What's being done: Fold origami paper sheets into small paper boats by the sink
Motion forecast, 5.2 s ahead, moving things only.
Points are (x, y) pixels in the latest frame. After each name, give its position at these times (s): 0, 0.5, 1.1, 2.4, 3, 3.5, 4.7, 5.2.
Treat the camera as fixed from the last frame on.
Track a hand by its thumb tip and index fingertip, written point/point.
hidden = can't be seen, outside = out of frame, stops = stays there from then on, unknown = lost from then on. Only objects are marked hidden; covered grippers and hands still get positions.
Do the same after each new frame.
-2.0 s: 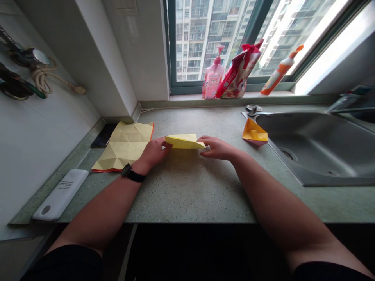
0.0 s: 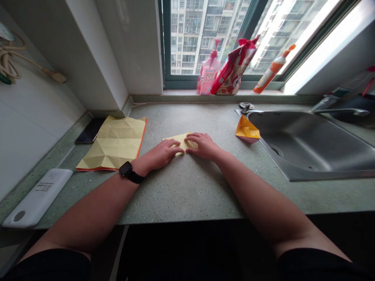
small yellow origami paper: (182, 144) (182, 144) (180, 144) (179, 145) (181, 145) (180, 145) (167, 135) (174, 140)
left hand: (176, 153)/(184, 154) (175, 154)/(185, 156) (181, 158)/(187, 157) (173, 150)/(172, 149) (172, 156)/(173, 149) (165, 145)/(164, 137) (174, 148)/(174, 151) (172, 157)/(172, 156)
right hand: (186, 150)/(183, 141) (195, 150)/(195, 131) (188, 150)/(183, 146) (188, 152)/(185, 146) (196, 151)/(191, 136) (197, 152)/(191, 141) (192, 146)/(182, 131) (193, 152)/(185, 153)

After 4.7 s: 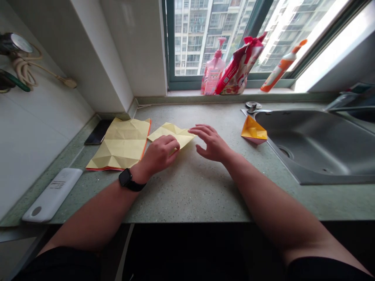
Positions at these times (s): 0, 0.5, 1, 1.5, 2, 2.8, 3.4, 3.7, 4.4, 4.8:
small yellow origami paper: (171, 136) (178, 141) (180, 144) stops
left hand: (178, 149)/(178, 152) (176, 158)/(176, 156) (178, 160)/(178, 163) (181, 163)/(182, 167) (179, 162)/(185, 160) (184, 160)/(184, 163) (185, 164)/(189, 161) (186, 163)/(191, 161) (185, 162)/(195, 158) (184, 166)/(185, 167)
right hand: (196, 147)/(185, 132) (197, 153)/(189, 154) (205, 151)/(197, 154) (204, 150)/(196, 148) (199, 149)/(193, 143) (187, 158)/(188, 154) (194, 154)/(198, 150) (201, 146)/(209, 145) (193, 150)/(199, 153) (192, 152)/(199, 153)

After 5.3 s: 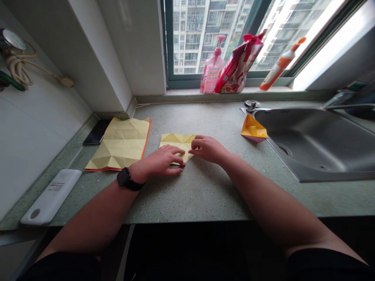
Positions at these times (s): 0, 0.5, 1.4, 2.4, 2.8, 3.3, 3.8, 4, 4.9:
left hand: (181, 170)/(183, 169) (173, 163)/(175, 157) (176, 151)/(175, 151) (183, 167)/(187, 171) (187, 178)/(188, 176) (176, 162)/(172, 163) (165, 150)/(159, 153) (160, 144)/(157, 145) (183, 171)/(189, 168)
right hand: (190, 151)/(194, 153) (192, 153)/(188, 154) (192, 156)/(187, 158) (187, 158)/(186, 156) (186, 158)/(186, 154) (186, 159)/(186, 154) (186, 159)/(186, 154) (186, 159)/(186, 154) (192, 147)/(188, 148)

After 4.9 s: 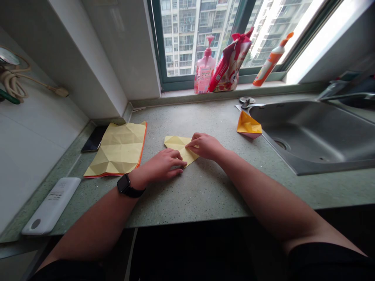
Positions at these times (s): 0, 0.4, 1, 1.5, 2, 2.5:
small yellow origami paper: (185, 149) (184, 149) (185, 152) (182, 150) (180, 155) (178, 160)
left hand: (181, 172)/(186, 168) (179, 167)/(180, 167) (177, 164)/(177, 160) (171, 156)/(172, 156) (172, 157)/(178, 154) (176, 158)/(181, 151)
right hand: (189, 147)/(186, 149) (189, 145)/(184, 145) (188, 149)/(185, 150) (196, 147)/(183, 147) (185, 152)/(182, 155) (187, 161)/(182, 159)

